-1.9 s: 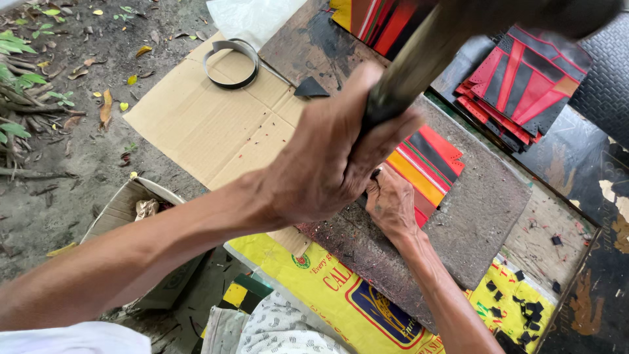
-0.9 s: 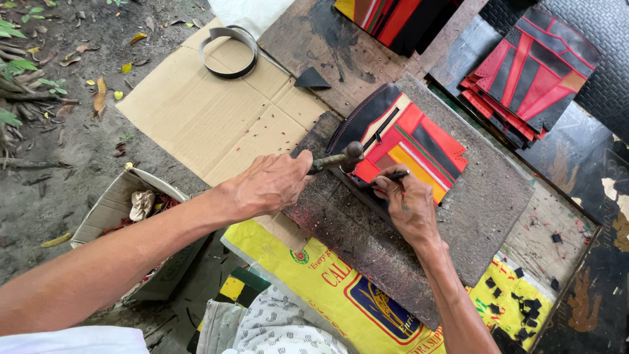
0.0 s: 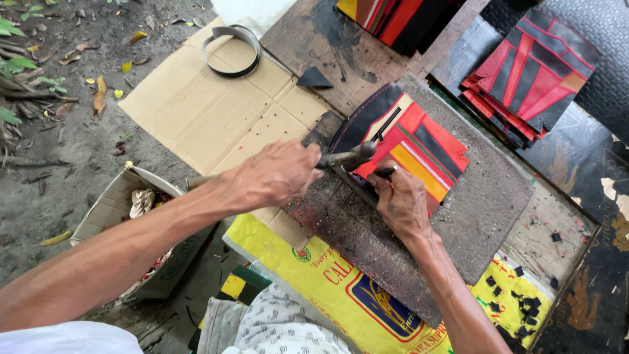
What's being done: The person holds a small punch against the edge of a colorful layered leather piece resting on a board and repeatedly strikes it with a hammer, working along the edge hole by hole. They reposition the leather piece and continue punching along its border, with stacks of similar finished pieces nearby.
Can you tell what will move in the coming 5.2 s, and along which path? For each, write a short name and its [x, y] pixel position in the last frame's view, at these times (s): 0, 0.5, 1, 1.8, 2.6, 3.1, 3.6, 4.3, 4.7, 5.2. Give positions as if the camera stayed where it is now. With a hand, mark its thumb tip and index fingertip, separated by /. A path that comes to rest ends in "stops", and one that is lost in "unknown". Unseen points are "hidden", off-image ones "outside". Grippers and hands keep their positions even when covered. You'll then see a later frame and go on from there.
ball-peen hammer: [328, 160] [382, 140] [423, 83] [332, 171] [331, 169] [385, 147] [369, 163] [335, 159] [318, 122] [300, 103]
small dark metal hole punch: [381, 174] [381, 171] [379, 172] [399, 179] [392, 181] [387, 174] [387, 174] [381, 175] [462, 207] [453, 189]
red and black patchwork leather piece with yellow stripe and zipper: [403, 148] [403, 148] [403, 148] [403, 148] [403, 148] [403, 148] [403, 148] [403, 148] [401, 156] [380, 139]
left hand: [321, 175]/[306, 167] [371, 165]/[346, 157] [409, 120]/[388, 110] [322, 185]/[307, 177] [322, 187]/[305, 177] [379, 170]/[353, 164] [366, 174]/[346, 165] [331, 175]/[311, 166] [333, 151]/[309, 137] [321, 136]/[301, 125]
right hand: [375, 175]/[378, 174] [369, 173]/[380, 174] [370, 173]/[375, 174] [392, 173]/[390, 177] [387, 180]/[384, 182] [375, 177]/[382, 179] [371, 180]/[377, 178] [371, 179]/[380, 180] [467, 196]/[454, 197] [453, 180]/[443, 182]

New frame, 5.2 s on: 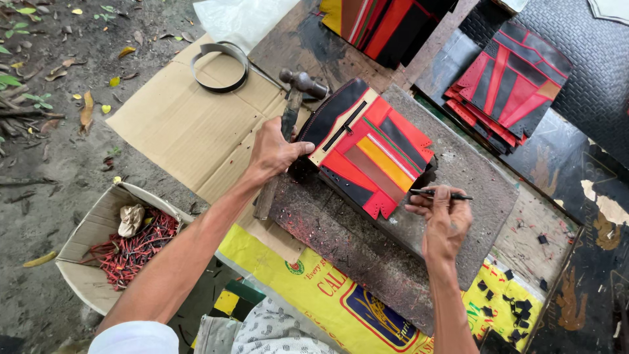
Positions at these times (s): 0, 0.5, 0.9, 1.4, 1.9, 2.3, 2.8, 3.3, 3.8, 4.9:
ball-peen hammer: [290, 115] [291, 115] [294, 115] [294, 115] [309, 118] [338, 153] [366, 129] [360, 141] [316, 168] [358, 120]
small dark metal hole punch: [442, 196] [369, 184] [400, 181] [373, 178] [370, 171] [364, 172] [361, 170] [367, 171] [373, 172] [366, 175]
left hand: [311, 147]/[291, 136] [314, 145]/[293, 134] [315, 146]/[295, 136] [316, 145]/[295, 135] [314, 135]/[298, 136] [340, 172]/[313, 166] [361, 151]/[333, 143] [366, 156]/[342, 153] [308, 184]/[292, 177] [357, 146]/[334, 144]
right hand: [442, 187]/[432, 189] [352, 189]/[350, 190] [385, 179]/[378, 180] [367, 175]/[364, 179] [359, 171]/[359, 175] [355, 173]/[357, 175] [350, 172]/[352, 169] [348, 173]/[352, 168] [362, 171]/[362, 176] [356, 177]/[360, 179]

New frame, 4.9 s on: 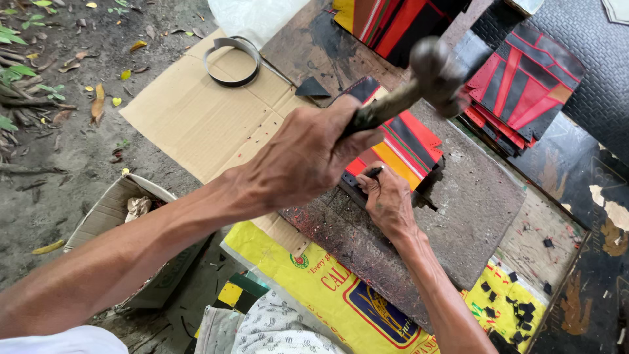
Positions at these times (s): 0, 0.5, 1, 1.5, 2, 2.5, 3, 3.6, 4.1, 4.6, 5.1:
ball-peen hammer: [368, 117] [401, 65] [326, 163] [299, 106] [294, 107] [300, 99] [337, 152] [367, 142] [371, 139] [321, 174] [318, 174]
small dark metal hole punch: [372, 173] [367, 171] [368, 174] [385, 181] [380, 179] [378, 176] [374, 176] [366, 175] [365, 174] [380, 173] [379, 181]
red and black patchwork leather piece with yellow stripe and zipper: [385, 144] [385, 144] [385, 144] [377, 143] [371, 141] stops
left hand: [366, 143]/[343, 140] [404, 96]/[376, 93] [325, 176]/[304, 171] [317, 134]/[299, 126] [310, 131]/[293, 124] [315, 109]/[290, 117] [342, 168]/[314, 161] [362, 164]/[337, 149] [378, 156]/[357, 140] [311, 188]/[294, 181] [310, 189]/[292, 180]
right hand: [362, 174]/[367, 177] [356, 174]/[363, 175] [359, 175]/[367, 177] [379, 175]/[377, 182] [376, 177]/[373, 180] [370, 178]/[368, 179] [364, 176]/[366, 180] [357, 179]/[362, 179] [355, 178]/[360, 178] [368, 174]/[371, 181] [375, 181]/[372, 182]

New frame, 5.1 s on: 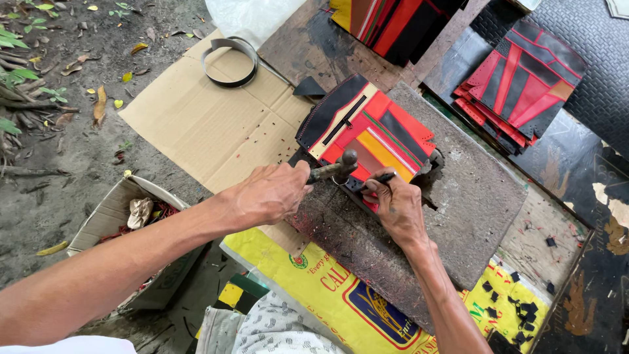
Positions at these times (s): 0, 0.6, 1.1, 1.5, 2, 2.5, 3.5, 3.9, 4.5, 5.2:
ball-peen hammer: [317, 174] [319, 174] [319, 173] [372, 138] [362, 164] [354, 170] [324, 185] [337, 171] [371, 167] [329, 166]
left hand: [309, 189]/[291, 180] [310, 189]/[294, 179] [309, 189]/[293, 180] [363, 164]/[342, 156] [359, 172]/[337, 168] [346, 185]/[328, 175] [315, 201]/[298, 195] [331, 186]/[314, 177] [377, 178]/[348, 169] [324, 186]/[302, 181]

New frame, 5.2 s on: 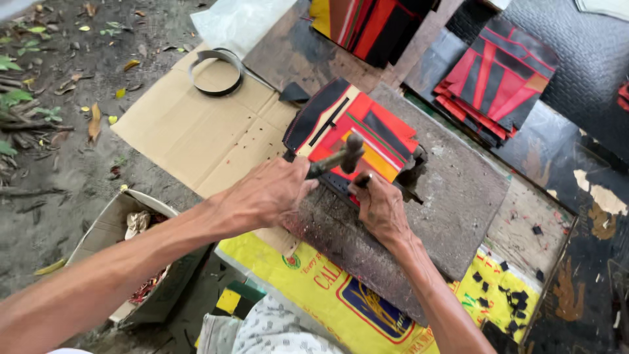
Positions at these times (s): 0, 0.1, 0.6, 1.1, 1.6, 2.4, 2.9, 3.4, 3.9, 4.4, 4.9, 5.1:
ball-peen hammer: [317, 168] [310, 180] [273, 128] [282, 120] [281, 119] [284, 121] [291, 125] [275, 125] [295, 129] [271, 112] stops
small dark metal hole punch: [362, 181] [364, 182] [410, 185] [407, 178] [394, 173] [380, 186] [388, 184] [381, 184] [380, 181] [378, 179] [376, 176] [370, 178]
left hand: [313, 187]/[292, 184] [308, 193]/[289, 191] [302, 150]/[278, 146] [307, 142]/[287, 131] [304, 144]/[285, 133] [309, 148]/[282, 136] [316, 153]/[293, 146] [310, 142]/[282, 143] [325, 156]/[301, 148] [296, 127]/[280, 123] [296, 135]/[279, 124] [295, 137]/[279, 127]
right hand: [355, 187]/[359, 188] [357, 181]/[364, 186] [413, 178]/[404, 182] [407, 173]/[400, 179] [394, 167]/[387, 171] [376, 179]/[371, 183] [388, 175]/[380, 180] [375, 178]/[372, 184] [370, 179]/[368, 185] [373, 177]/[368, 182] [368, 174]/[366, 179] [362, 176]/[360, 181]

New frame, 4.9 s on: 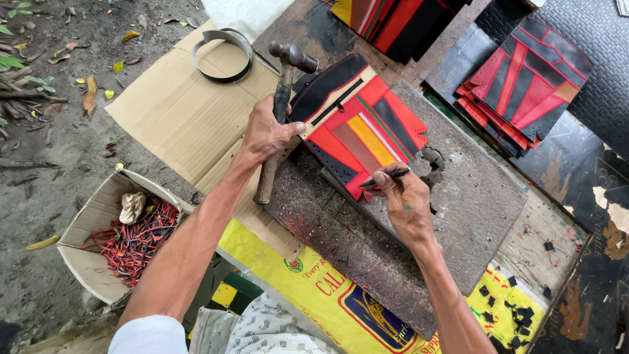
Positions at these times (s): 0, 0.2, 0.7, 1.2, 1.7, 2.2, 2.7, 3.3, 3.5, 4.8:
ball-peen hammer: [281, 98] [282, 100] [284, 102] [284, 103] [273, 79] [342, 156] [386, 133] [353, 160] [327, 157] [325, 167]
small dark metal hole punch: [385, 177] [379, 178] [376, 179] [377, 180] [372, 179] [369, 174] [371, 173] [363, 175] [364, 173] [372, 174]
left hand: [303, 127]/[286, 114] [302, 129]/[285, 116] [300, 130]/[286, 116] [301, 131]/[286, 117] [294, 101]/[273, 92] [354, 175]/[332, 172] [384, 160]/[356, 152] [357, 167]/[332, 162] [321, 172]/[302, 168] [315, 185]/[300, 177]
right hand: [377, 175]/[374, 179] [370, 177]/[368, 180] [369, 179]/[368, 181] [369, 181]/[369, 182] [363, 179]/[363, 182] [359, 177]/[359, 177] [361, 175]/[360, 175] [354, 176]/[359, 175] [355, 175]/[360, 176] [367, 176]/[360, 176]

